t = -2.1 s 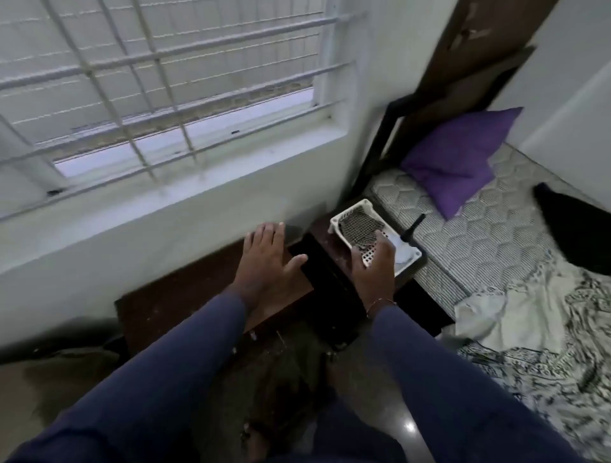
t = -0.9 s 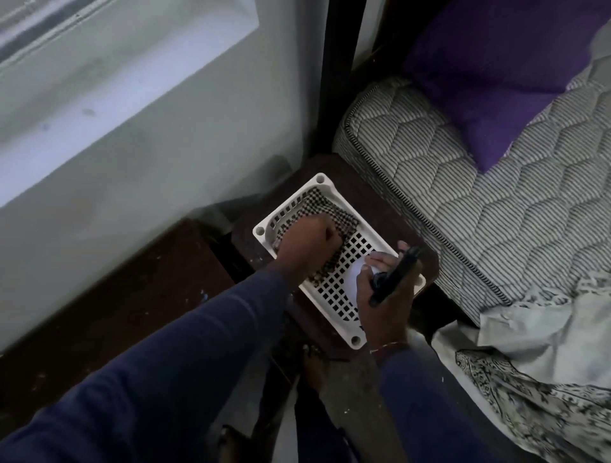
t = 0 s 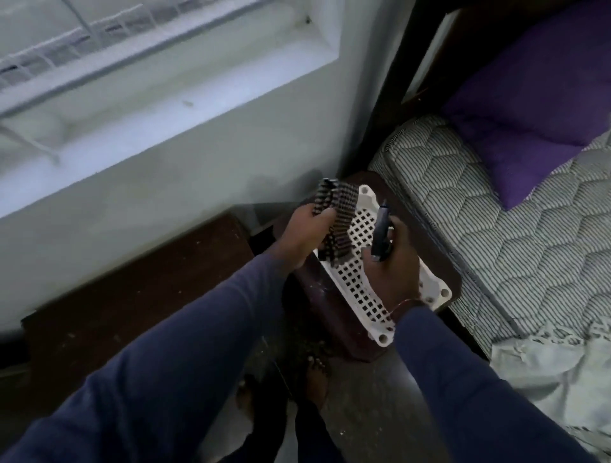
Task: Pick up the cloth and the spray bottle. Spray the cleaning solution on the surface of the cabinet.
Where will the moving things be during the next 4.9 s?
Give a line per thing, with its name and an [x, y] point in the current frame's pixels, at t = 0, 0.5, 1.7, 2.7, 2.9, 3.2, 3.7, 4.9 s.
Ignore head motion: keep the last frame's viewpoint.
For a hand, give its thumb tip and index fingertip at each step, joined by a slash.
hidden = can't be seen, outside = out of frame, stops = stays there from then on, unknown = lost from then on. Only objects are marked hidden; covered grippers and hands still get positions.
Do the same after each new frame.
black and white checkered cloth: [337, 218] outside [82, 316] [79, 455] [85, 439] [73, 427] outside [84, 397]
white spray bottle with black nozzle: [384, 248] [60, 198] [158, 342] outside outside [163, 461] outside [155, 433]
left hand: [333, 212]/[340, 220] outside [84, 324]/[87, 318] outside [74, 461]/[78, 449] [69, 445]/[70, 435] outside [73, 408]/[60, 408]
right hand: [367, 248]/[383, 219] [37, 167]/[46, 147] [117, 327]/[119, 320] outside [125, 457]/[132, 459] [122, 447]/[127, 435] [114, 452]/[114, 450] [123, 414]/[121, 410]

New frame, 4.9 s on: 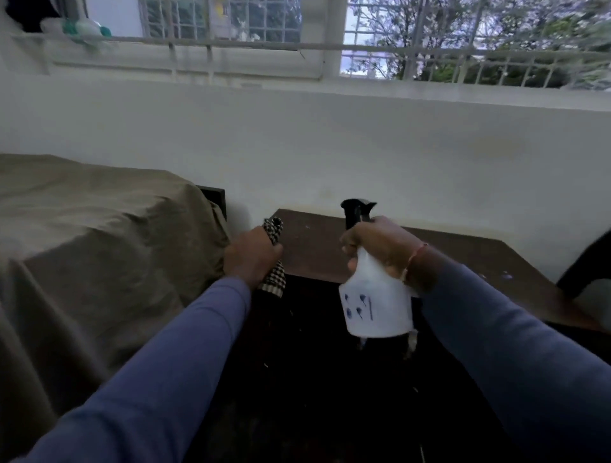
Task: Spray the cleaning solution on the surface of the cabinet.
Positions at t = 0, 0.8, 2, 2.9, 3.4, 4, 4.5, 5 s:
black and white checkered cloth: [274, 260] [365, 277] [370, 281] [454, 402] [535, 374] outside outside outside
white spray bottle with black nozzle: [373, 286] [438, 270] [566, 432] [495, 333] [580, 305] outside outside outside
left hand: [278, 242]/[263, 241] [376, 259]/[354, 258] [387, 261]/[361, 258] [450, 348]/[464, 356] [508, 337]/[517, 337] outside outside outside
right hand: [348, 248]/[344, 248] [425, 235]/[419, 234] [547, 369]/[543, 361] [480, 278]/[498, 261] [572, 242]/[591, 240] outside outside outside

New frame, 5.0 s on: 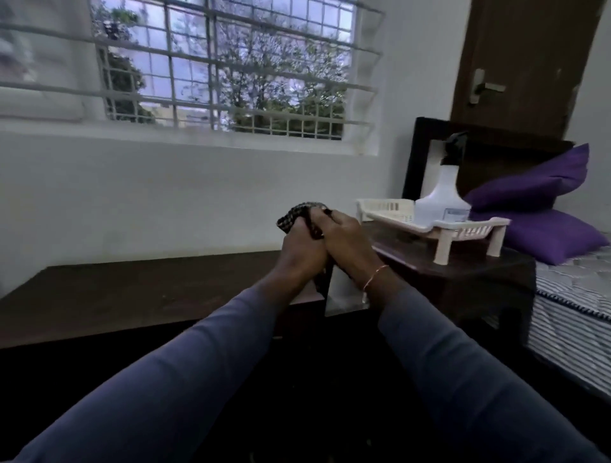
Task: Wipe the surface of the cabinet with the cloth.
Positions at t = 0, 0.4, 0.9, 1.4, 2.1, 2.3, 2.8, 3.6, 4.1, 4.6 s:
black and white checkered cloth: [304, 217] [235, 312] [214, 349] [219, 363] [230, 394] [225, 377] [222, 373] [277, 294] [269, 290] [226, 304]
left hand: [328, 234]/[330, 232] [241, 302]/[238, 304] [219, 326]/[214, 338] [174, 330]/[189, 347] [171, 353]/[175, 372] [163, 339]/[173, 357] [219, 336]/[224, 353] [223, 261]/[219, 273] [136, 263]/[137, 269] [145, 266]/[142, 269]
right hand: [311, 206]/[308, 223] [248, 273]/[235, 287] [223, 308]/[210, 321] [253, 315]/[236, 326] [270, 359]/[263, 363] [275, 336]/[267, 338] [221, 344]/[217, 343] [243, 285]/[255, 279] [250, 283]/[260, 288] [219, 313]/[220, 303]

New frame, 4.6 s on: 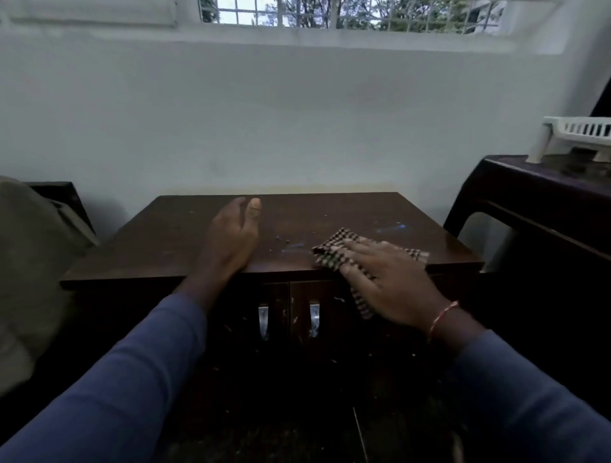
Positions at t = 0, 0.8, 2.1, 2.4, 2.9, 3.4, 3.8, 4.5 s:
black and white checkered cloth: [351, 256] [385, 256] [406, 218] [386, 217] [407, 215] [396, 224] [428, 214] [412, 221]
left hand: [255, 202]/[248, 205] [267, 208]/[246, 195] [366, 196]/[355, 187] [366, 197]/[353, 190] [360, 192]/[348, 188] [364, 199]/[352, 192] [431, 217]/[414, 200] [285, 148]/[316, 180]
right hand: [346, 267]/[340, 254] [376, 267]/[374, 258] [385, 221]/[390, 213] [372, 227]/[370, 212] [387, 221]/[390, 209] [386, 217]/[386, 210] [412, 235]/[408, 210] [416, 214]/[413, 215]

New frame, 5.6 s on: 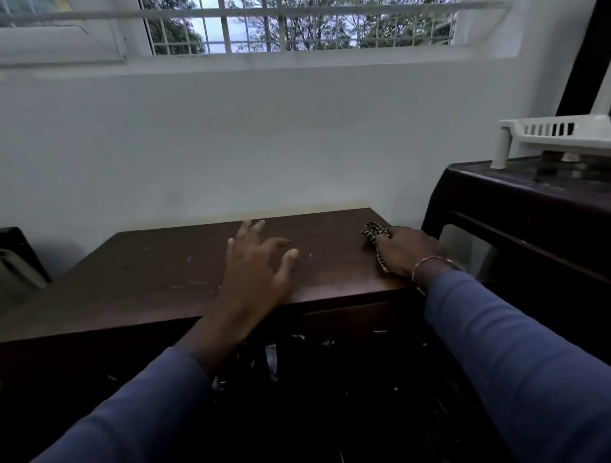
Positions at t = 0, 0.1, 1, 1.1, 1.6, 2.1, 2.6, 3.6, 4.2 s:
black and white checkered cloth: [377, 239] [377, 239] [369, 235] [322, 254] [341, 239] [370, 230] [315, 265] [365, 246] [366, 216]
left hand: [296, 246]/[287, 234] [318, 273]/[329, 261] [259, 212]/[274, 244] [248, 215]/[267, 245] [241, 222]/[258, 237] [242, 222]/[260, 234] [238, 218]/[260, 236] [276, 225]/[281, 246] [350, 222]/[347, 239]
right hand: [383, 231]/[386, 234] [383, 231]/[385, 234] [339, 237]/[349, 226] [313, 262]/[315, 247] [321, 242]/[331, 232] [333, 233]/[345, 224] [310, 268]/[303, 253] [359, 248]/[357, 237] [345, 228]/[352, 214]

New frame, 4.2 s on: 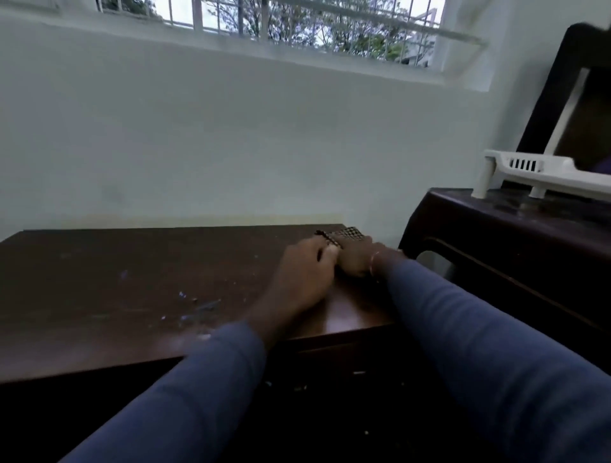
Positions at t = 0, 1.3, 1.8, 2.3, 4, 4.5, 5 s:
black and white checkered cloth: [344, 236] [330, 224] [370, 256] [324, 222] [339, 238] [342, 238] [345, 238]
left hand: [332, 243]/[328, 263] [371, 265]/[354, 276] [374, 267]/[346, 248] [369, 261]/[351, 265] [340, 276]/[343, 247] [338, 260]/[351, 249] [329, 239]/[334, 237]
right hand: [321, 247]/[327, 231] [334, 230]/[332, 222] [354, 274]/[347, 257] [323, 229]/[331, 223] [339, 245]/[347, 234] unknown

